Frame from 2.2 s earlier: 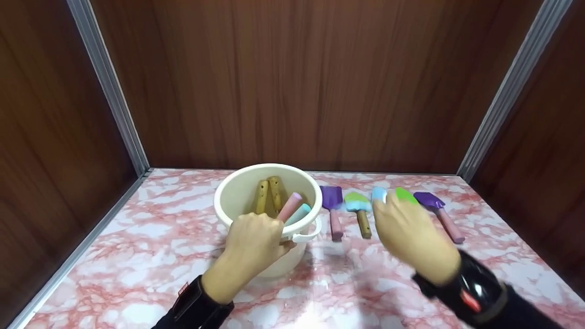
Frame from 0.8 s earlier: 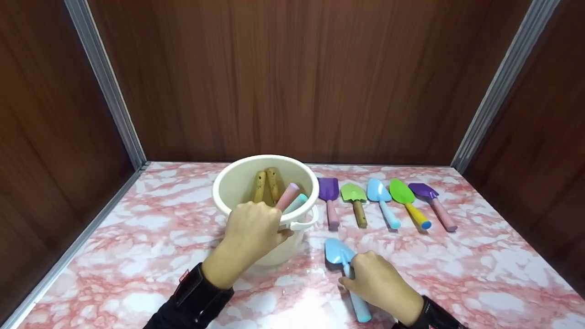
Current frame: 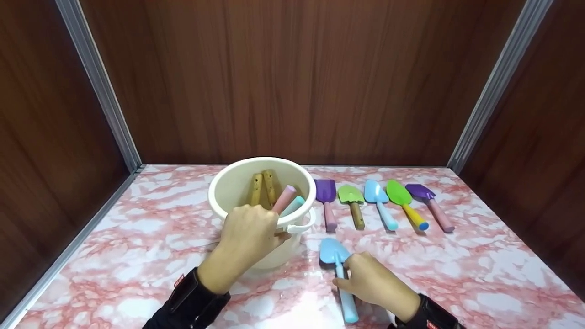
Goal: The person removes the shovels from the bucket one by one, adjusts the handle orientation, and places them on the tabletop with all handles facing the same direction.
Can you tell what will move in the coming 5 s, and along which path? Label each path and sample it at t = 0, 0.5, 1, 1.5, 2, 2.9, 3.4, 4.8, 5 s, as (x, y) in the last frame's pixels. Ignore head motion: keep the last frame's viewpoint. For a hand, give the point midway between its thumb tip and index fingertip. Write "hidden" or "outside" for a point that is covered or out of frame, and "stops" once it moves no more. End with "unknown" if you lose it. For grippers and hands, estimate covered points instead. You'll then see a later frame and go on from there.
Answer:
right hand: (343, 281) (341, 277) (343, 276) (344, 277) (343, 277) (352, 262) (350, 205) (279, 200) (282, 196)

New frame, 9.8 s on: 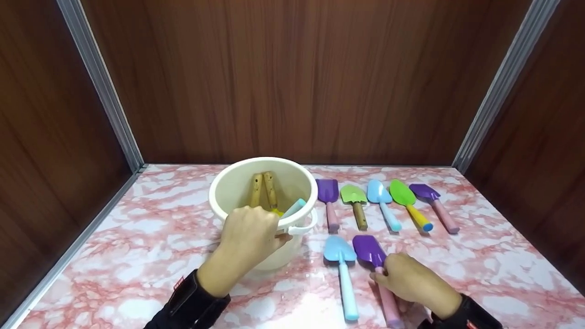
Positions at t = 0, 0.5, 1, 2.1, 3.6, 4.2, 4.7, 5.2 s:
green shovel with wooden handle: (256, 191) (256, 191) (256, 191) (256, 191) hidden hidden hidden (271, 204)
right hand: (383, 280) (383, 279) (383, 279) (372, 201) (278, 201) (276, 200) (275, 215) (285, 194)

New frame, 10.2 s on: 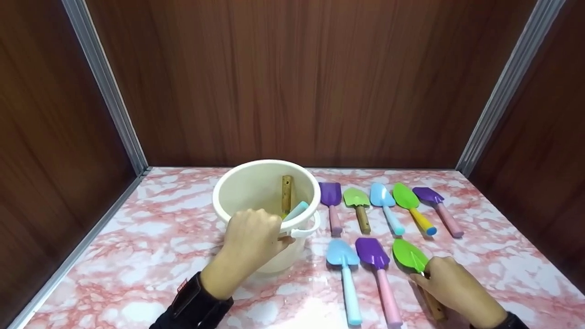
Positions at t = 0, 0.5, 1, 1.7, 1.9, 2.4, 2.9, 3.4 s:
right hand: (424, 280) (427, 282) (420, 246) (305, 193) (294, 188) (286, 208) (295, 209) (286, 207)

